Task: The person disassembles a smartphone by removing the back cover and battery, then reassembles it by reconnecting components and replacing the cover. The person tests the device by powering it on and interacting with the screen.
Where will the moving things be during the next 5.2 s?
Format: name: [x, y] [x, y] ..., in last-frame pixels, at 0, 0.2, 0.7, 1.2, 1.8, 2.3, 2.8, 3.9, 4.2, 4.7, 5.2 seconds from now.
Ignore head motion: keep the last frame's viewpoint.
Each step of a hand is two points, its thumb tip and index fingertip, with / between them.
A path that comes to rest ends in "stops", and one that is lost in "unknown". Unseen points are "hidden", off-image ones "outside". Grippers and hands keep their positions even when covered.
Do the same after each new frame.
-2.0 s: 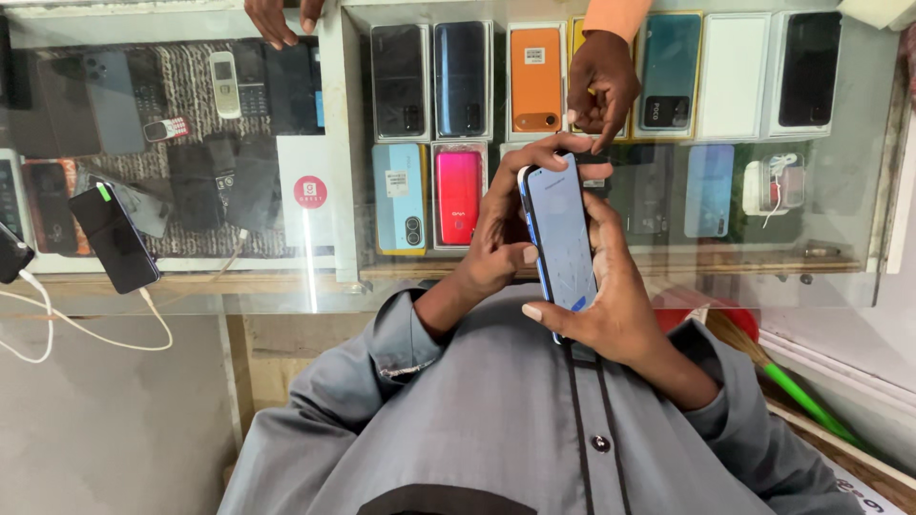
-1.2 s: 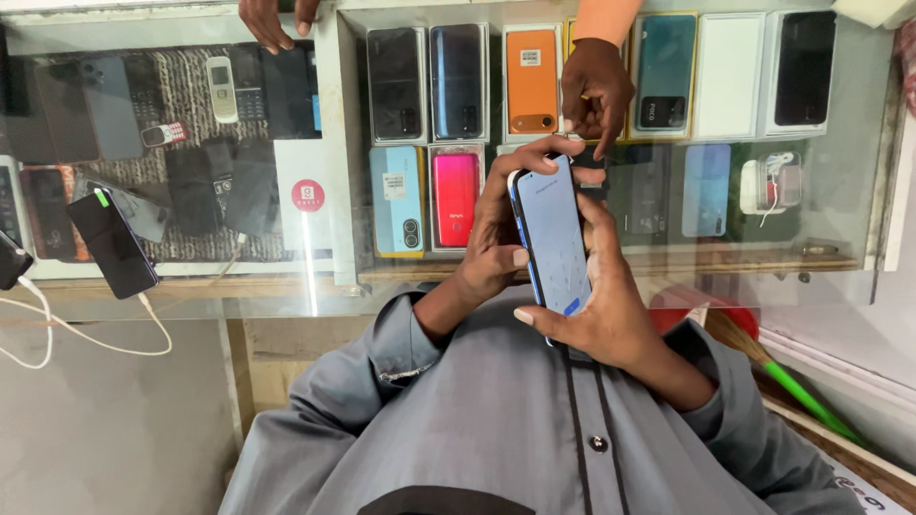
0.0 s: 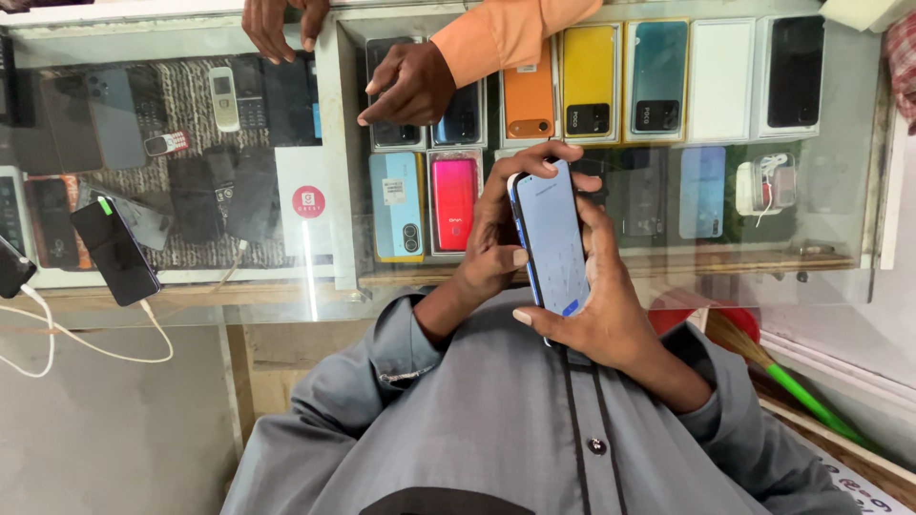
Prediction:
smartphone: [550, 242] [548, 242] [543, 243] [544, 244] [546, 244] [542, 246] [543, 246] [591, 218] [580, 250] [581, 233] [574, 240]
left hand: [530, 255]/[549, 177] [517, 240]/[544, 182] [509, 239]/[537, 182] [511, 241]/[540, 186] [514, 238]/[541, 189] [509, 240]/[538, 191] [507, 239]/[535, 192] [507, 216]/[540, 192] [550, 301]/[579, 209] [594, 292]/[568, 170] [591, 302]/[560, 167]
right hand: [521, 311]/[573, 190] [519, 314]/[571, 194] [515, 313]/[566, 191] [516, 313]/[569, 192] [517, 311]/[571, 196] [515, 315]/[566, 197] [517, 311]/[568, 198] [625, 260]/[648, 142] [620, 294]/[628, 149] [664, 207]/[631, 162] [655, 218]/[616, 178]

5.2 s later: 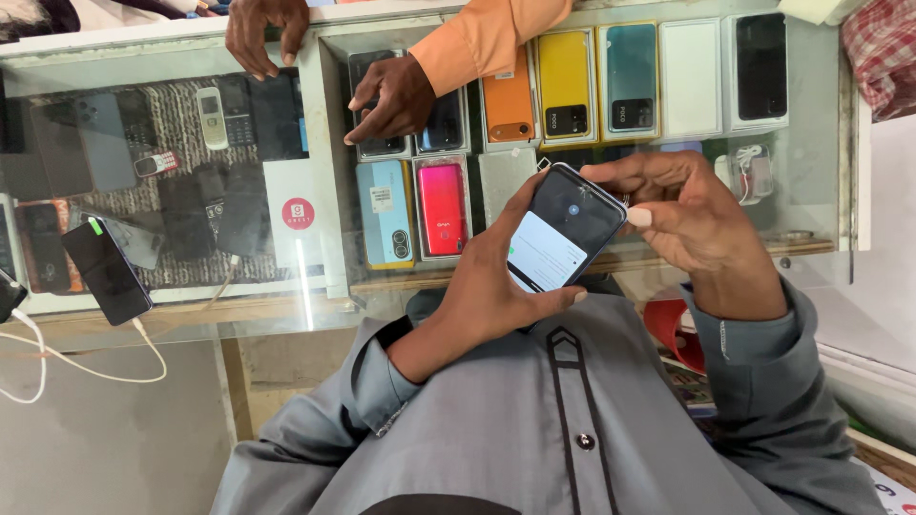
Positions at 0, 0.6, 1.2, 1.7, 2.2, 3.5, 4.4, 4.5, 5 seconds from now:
smartphone: [558, 237] [538, 239] [556, 260] [533, 256] [517, 262] [511, 196] [498, 176] [499, 177] [498, 186]
left hand: [578, 296]/[539, 167] [567, 289]/[514, 169] [575, 310]/[534, 182] [561, 301]/[500, 181] [556, 289]/[485, 193] [545, 195]/[492, 139] [527, 168]/[483, 122] [525, 170]/[484, 124] [521, 178]/[486, 135]
right hand: [634, 212]/[595, 175] [597, 212]/[590, 180] [632, 237]/[592, 205] [593, 223]/[560, 193] [557, 233]/[546, 185] [543, 241]/[542, 194] [543, 254]/[538, 215] [542, 258]/[538, 216] [539, 263]/[533, 219]

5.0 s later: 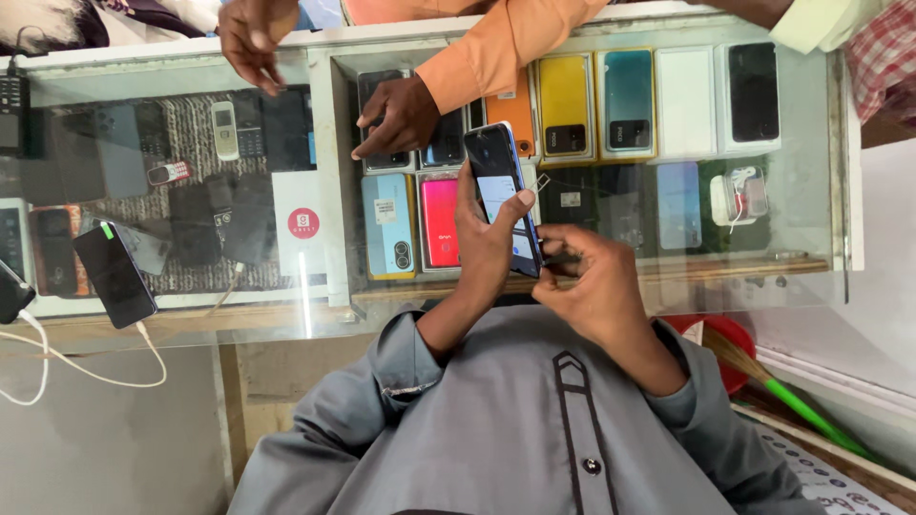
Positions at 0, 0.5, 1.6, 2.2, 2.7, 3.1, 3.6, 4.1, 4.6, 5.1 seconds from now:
smartphone: [502, 200] [501, 200] [476, 204] [467, 214] [492, 224] [538, 215] [565, 237] [595, 259] [579, 237] [563, 231]
phone back cover with white inside: hidden hidden [543, 182] [645, 179] [691, 185] stops
left hand: [525, 193]/[492, 151] [514, 188]/[486, 152] [446, 193]/[499, 176] [415, 181]/[488, 150] [452, 177]/[505, 169] [517, 177]/[531, 182] [527, 205]/[587, 180] [546, 212]/[649, 222] [554, 198]/[620, 214] [535, 190]/[605, 198]
right hand: [542, 276]/[537, 233] [543, 273]/[529, 227] [586, 248]/[574, 208] [668, 228]/[666, 200] [665, 251]/[702, 213] [721, 323]/[730, 277] [637, 274]/[638, 278] [607, 187]/[593, 141] [584, 168]/[572, 166] [564, 160]/[542, 163]

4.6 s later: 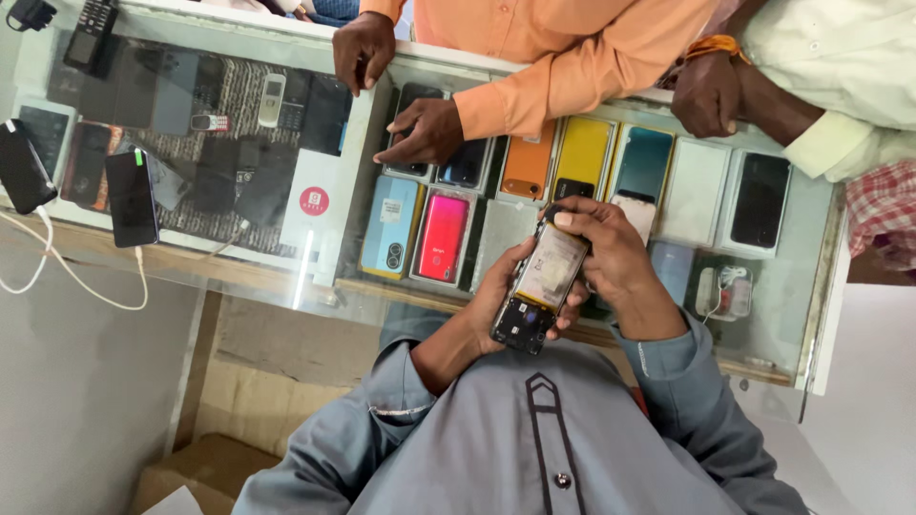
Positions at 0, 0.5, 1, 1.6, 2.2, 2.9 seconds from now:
smartphone: [542, 278] [529, 267] [517, 239] [526, 230] [526, 218] [555, 230]
left hand: [528, 234]/[582, 266] [515, 222]/[573, 248] [503, 205]/[554, 213] [525, 191]/[541, 205] [546, 216]/[514, 176] [516, 219]/[523, 190]
right hand: [565, 218]/[556, 214] [549, 206]/[531, 203] [579, 216]/[618, 179] [593, 238]/[597, 227] [573, 255]/[567, 251] [580, 184]/[590, 126]

